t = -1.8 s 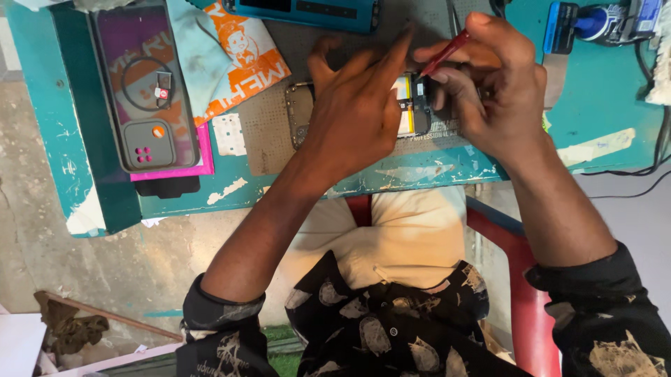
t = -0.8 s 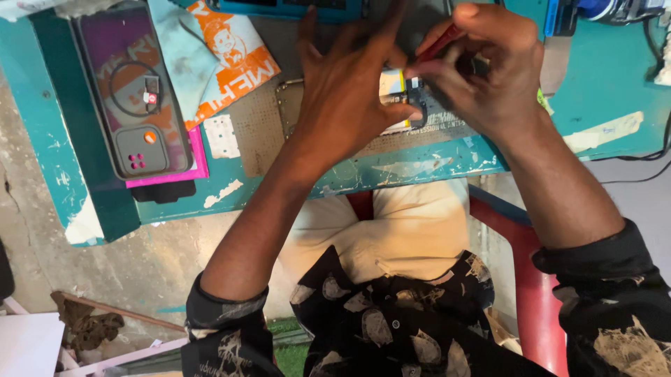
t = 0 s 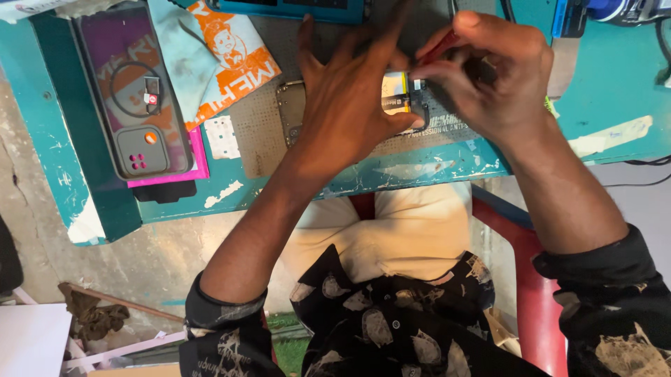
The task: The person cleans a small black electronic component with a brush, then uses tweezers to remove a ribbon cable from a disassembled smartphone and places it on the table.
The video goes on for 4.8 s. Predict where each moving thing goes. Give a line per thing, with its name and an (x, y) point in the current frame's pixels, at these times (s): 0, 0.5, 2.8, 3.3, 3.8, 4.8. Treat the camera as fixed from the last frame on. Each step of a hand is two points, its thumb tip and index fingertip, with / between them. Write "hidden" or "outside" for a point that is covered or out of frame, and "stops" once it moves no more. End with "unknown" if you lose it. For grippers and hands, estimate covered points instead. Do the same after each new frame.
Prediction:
red precision screwdriver: (438, 49) (439, 50) (533, 5) (544, 5) (534, 10) (563, 68)
right hand: (425, 65)/(467, 18) (428, 73)/(469, 11) (479, 22)/outside (484, 18)/outside (483, 33)/outside (488, 84)/(670, 62)

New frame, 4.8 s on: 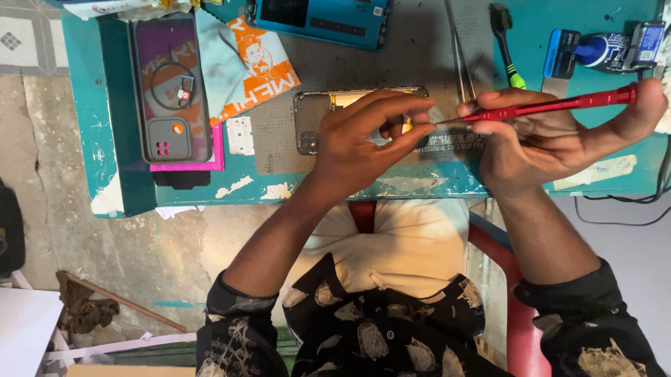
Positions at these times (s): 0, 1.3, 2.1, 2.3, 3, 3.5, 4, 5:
red precision screwdriver: (550, 106) (515, 95) (451, 91) (448, 92) (450, 87) (450, 95) (444, 98) (451, 97)
left hand: (429, 135)/(427, 102) (405, 118)/(425, 77) (383, 120)/(405, 55) (383, 119)/(401, 54) (349, 195)/(366, 178) (350, 232)/(365, 222) (357, 229)/(362, 221) (350, 229)/(360, 216)
right hand: (485, 115)/(640, 106) (473, 103)/(585, 89) (446, 97)/(485, 67) (443, 98)/(481, 66) (436, 100)/(479, 58) (444, 102)/(477, 70) (440, 108)/(469, 73) (436, 98)/(470, 77)

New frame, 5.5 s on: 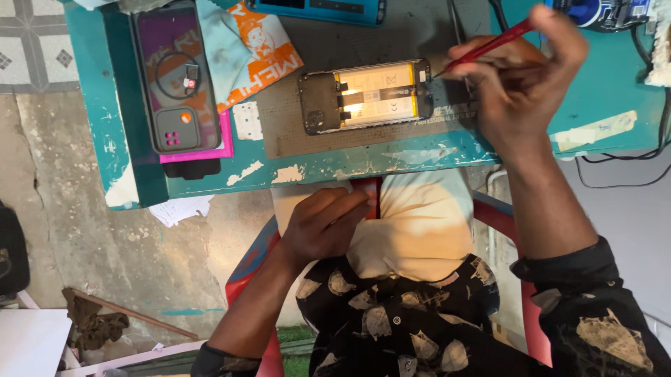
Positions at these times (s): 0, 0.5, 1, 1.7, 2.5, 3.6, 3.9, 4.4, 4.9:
red precision screwdriver: (491, 45) (481, 45) (482, 51) (487, 57) (536, 63) (560, 78) (570, 72) (496, 65) (469, 75)
left hand: (362, 207)/(369, 201) (359, 76)/(367, 53) outside (348, 1)/outside (437, 64)/(444, 52) (464, 83)/(464, 57) (463, 88)/(473, 62) (388, 107)/(429, 62) (380, 121)/(412, 58)
right hand: (457, 58)/(521, 24) (456, 62)/(519, 17) (460, 65)/(522, 27) (461, 74)/(523, 32) (498, 76)/(609, 44) (520, 75)/(649, 71) (515, 78)/(646, 70) (462, 83)/(546, 47) (460, 85)/(505, 48)

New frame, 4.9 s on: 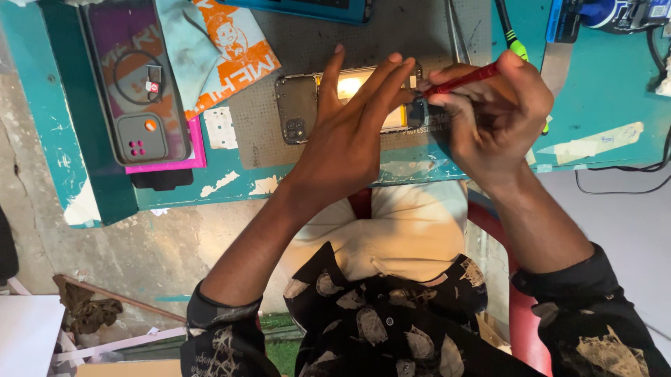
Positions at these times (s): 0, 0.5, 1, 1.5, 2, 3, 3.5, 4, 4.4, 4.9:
red precision screwdriver: (464, 80) (457, 85) (438, 91) (448, 87) (441, 92) (433, 90) (576, 36) (577, 38) (564, 47) (561, 87)
left hand: (368, 123)/(403, 59) (366, 136)/(391, 76) (350, 145)/(377, 105) (357, 149)/(370, 112) (361, 152)/(370, 114) (330, 66)/(332, 39) unknown
right hand: (455, 87)/(505, 56) (449, 88)/(494, 51) (426, 102)/(468, 69) (444, 92)/(480, 56) (433, 101)/(462, 59) (438, 92)/(459, 68) (540, 47)/(670, 20) (529, 43)/outside (519, 62)/(646, 25) (524, 86)/(643, 82)

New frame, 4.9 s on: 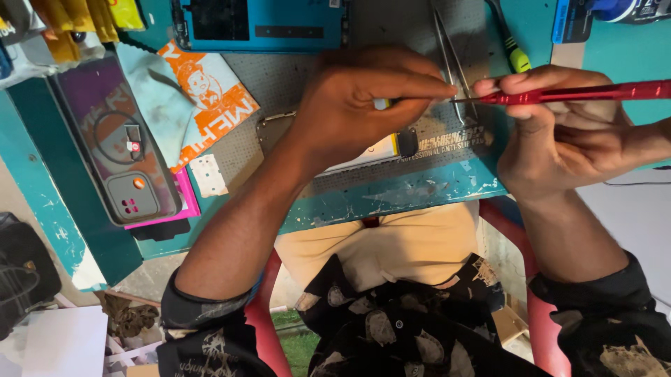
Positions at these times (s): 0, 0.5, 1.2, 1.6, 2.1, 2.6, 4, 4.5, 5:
red precision screwdriver: (571, 94) (569, 96) (575, 99) (572, 100) (493, 89) (468, 98) (457, 91) (451, 86) (441, 97)
left hand: (425, 106)/(446, 92) (433, 110)/(447, 74) (437, 108)/(452, 72) (438, 105)/(452, 67) (372, 98)/(444, 37) (356, 113)/(422, 43) unknown
right hand: (530, 89)/(669, 95) (525, 89)/(661, 99) (524, 92)/(670, 114) (524, 89)/outside (471, 92)/(557, 73) (458, 100)/(517, 83) (439, 102)/(495, 67) (442, 103)/(482, 51) (432, 106)/(474, 75)

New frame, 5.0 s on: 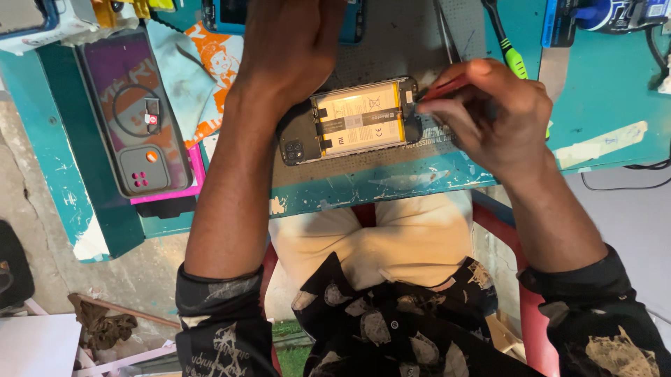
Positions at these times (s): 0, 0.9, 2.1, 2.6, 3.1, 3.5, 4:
red precision screwdriver: (445, 88) (438, 78) (515, 127) (475, 136) (476, 134) (469, 133) (475, 110)
left hand: (333, 3)/outside (371, 158)/(372, 157) (372, 118)/(388, 124) (381, 120)/(397, 123) (383, 119)/(400, 122) (387, 121)/(403, 123) (390, 123)/(405, 125)
right hand: (434, 102)/(476, 63) (438, 77)/(469, 49) (461, 122)/(602, 120) (439, 139)/(539, 130) (445, 127)/(546, 132) (450, 132)/(526, 133) (439, 125)/(538, 103)

